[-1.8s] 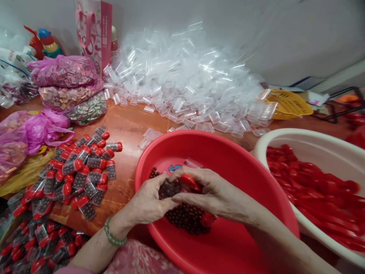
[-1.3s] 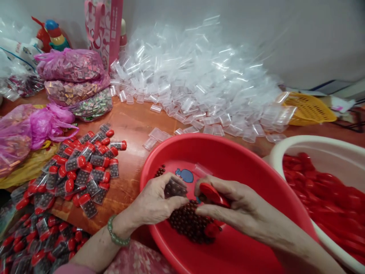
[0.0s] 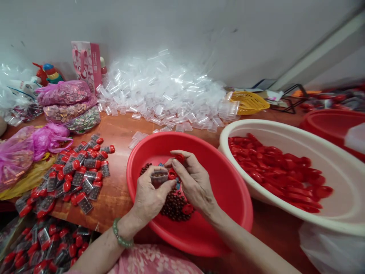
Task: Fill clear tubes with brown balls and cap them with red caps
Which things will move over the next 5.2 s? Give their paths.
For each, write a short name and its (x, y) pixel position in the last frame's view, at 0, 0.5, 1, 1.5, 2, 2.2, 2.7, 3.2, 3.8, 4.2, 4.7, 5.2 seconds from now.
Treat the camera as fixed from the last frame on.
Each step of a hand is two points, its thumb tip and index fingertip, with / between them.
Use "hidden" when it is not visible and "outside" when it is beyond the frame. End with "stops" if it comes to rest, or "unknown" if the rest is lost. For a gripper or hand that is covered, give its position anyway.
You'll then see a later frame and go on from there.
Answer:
red cap: (177, 162) (171, 177) (167, 176) (161, 165) (156, 168) (155, 168) (157, 167) (158, 167) (159, 170) (159, 164) (158, 169) (158, 165)
left hand: (177, 181)/(169, 173) (176, 183)/(168, 178) (175, 179)/(168, 177) (176, 178)/(171, 179) (168, 186)/(160, 187) (172, 186)/(166, 188) (171, 177)/(168, 184) (170, 178)/(165, 182) (170, 183)/(167, 181) (171, 177)/(164, 180) (172, 181)/(166, 185) (171, 177)/(164, 183)
right hand: (173, 161)/(170, 155) (174, 180)/(163, 173) (175, 184)/(163, 171) (164, 170)/(156, 158) (160, 172)/(150, 165) (159, 176)/(150, 163) (158, 182)/(151, 158) (157, 178)/(150, 162) (162, 170)/(153, 163) (162, 166)/(156, 159) (160, 170)/(151, 165) (152, 186)/(152, 157)

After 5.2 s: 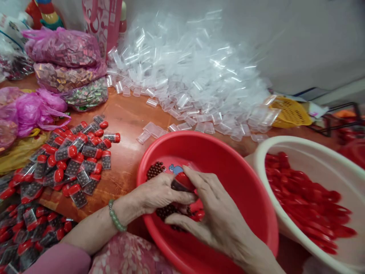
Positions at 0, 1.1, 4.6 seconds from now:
clear plastic tube: (180, 188) (195, 207) (149, 235)
red cap: (185, 180) (194, 186) hidden
left hand: (207, 207)/(188, 205) (181, 168)/(212, 205) (147, 223)/(157, 227)
right hand: (170, 205)/(180, 168) (190, 223)/(190, 175) unknown

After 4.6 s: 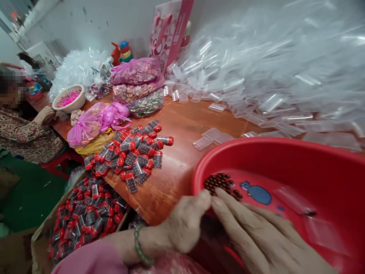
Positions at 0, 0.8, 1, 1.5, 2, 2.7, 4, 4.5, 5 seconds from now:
clear plastic tube: (210, 226) (144, 156) stops
clear plastic tube: (295, 200) (295, 200) (296, 196) (291, 202) (286, 200) (264, 189) (258, 209) (259, 207) (251, 198)
red plastic basin: (291, 217) (332, 231) (323, 237) (314, 233) (311, 232) (310, 230) (331, 249) stops
left hand: (210, 205)/(221, 217) (212, 172)/(213, 157) (218, 174)/(212, 149) (215, 173)/(210, 151) (212, 173)/(212, 152) (211, 173)/(213, 153) (273, 215)/(284, 172) (292, 218)/(308, 188) (287, 204)/(306, 197)

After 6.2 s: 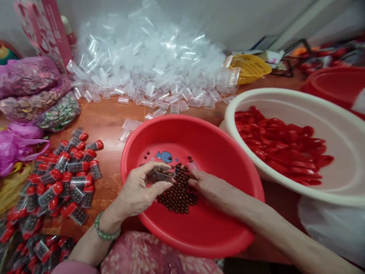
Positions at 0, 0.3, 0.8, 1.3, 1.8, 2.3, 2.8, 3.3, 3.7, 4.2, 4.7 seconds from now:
clear plastic tube: (161, 177) (160, 177) (162, 181) (152, 168) (162, 166) (161, 167) (168, 175) (161, 168) (159, 167) (155, 168) (155, 172)
red cap: (191, 181) (191, 177) (191, 176) (189, 171) (184, 170) (180, 170) (180, 162) (187, 158) (168, 155) (160, 158) (156, 160)
left hand: (173, 185)/(173, 174) (176, 190)/(174, 178) (175, 184)/(172, 176) (171, 173)/(164, 170) (183, 174)/(171, 167) (174, 170)/(170, 167) (191, 184)/(182, 177) (180, 174)/(175, 172) (180, 174)/(176, 169) (182, 175)/(176, 174) (176, 177)/(172, 175)
right hand: (191, 184)/(189, 190) (190, 182)/(185, 178) (192, 179)/(182, 173) (188, 179)/(181, 172) (186, 166)/(182, 157) (182, 174)/(173, 156) (183, 168)/(175, 159) (191, 163)/(184, 152) (171, 162)/(165, 153) (164, 162)/(157, 156) (158, 160)/(158, 160)

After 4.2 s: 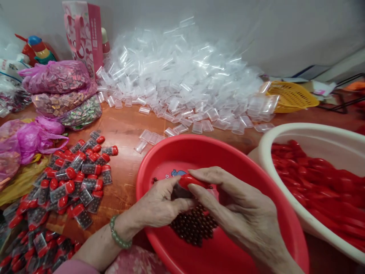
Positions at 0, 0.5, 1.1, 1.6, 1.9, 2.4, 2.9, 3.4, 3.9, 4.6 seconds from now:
clear plastic tube: (182, 192) (183, 195) (180, 192) (181, 202) (190, 211) (132, 204) (93, 200) (81, 206) stops
red cap: (190, 182) (187, 182) (181, 179) (181, 184) (156, 186) (123, 188) (99, 190) (82, 195) stops
clear plastic tube: hidden hidden hidden hidden hidden (217, 200) (218, 194) (205, 195) (197, 167) (187, 209)
red plastic basin: (220, 209) (220, 209) (220, 209) (220, 209) (220, 209) (220, 209) (220, 209) (211, 210) (207, 207) (203, 196)
left hand: (216, 208)/(204, 202) (205, 206)/(197, 201) (197, 199)/(190, 204) (175, 167)/(192, 200) (182, 194)/(181, 197) (85, 190)/(91, 185) (110, 193)/(112, 183) (155, 198)/(159, 195) (156, 197)/(158, 198) (159, 200)/(160, 200)
right hand: (191, 186)/(187, 179) (186, 182)/(184, 182) (170, 201)/(175, 171) (173, 204)/(170, 180) unknown

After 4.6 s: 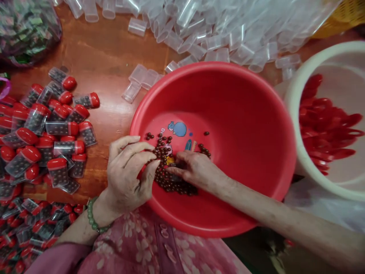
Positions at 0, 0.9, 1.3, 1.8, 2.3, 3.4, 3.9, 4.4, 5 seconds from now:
clear plastic tube: (178, 162) (172, 184) (194, 196) (210, 187) (217, 198) (250, 189) (238, 163) (219, 168) (181, 167)
red plastic basin: (212, 150) (233, 175) stops
left hand: (156, 162)/(158, 163) (171, 193)/(177, 168) (204, 202)/(219, 194) (212, 196)/(221, 182) (206, 201)/(213, 188) (268, 209)/(246, 199) (271, 181)/(233, 162) (272, 191)/(222, 165) (220, 174)/(192, 160)
right hand: (169, 169)/(179, 169) (162, 169)/(162, 170) (205, 174)/(196, 183) (230, 162)/(217, 161) (222, 228)/(215, 202) (334, 131)/(332, 136) unknown

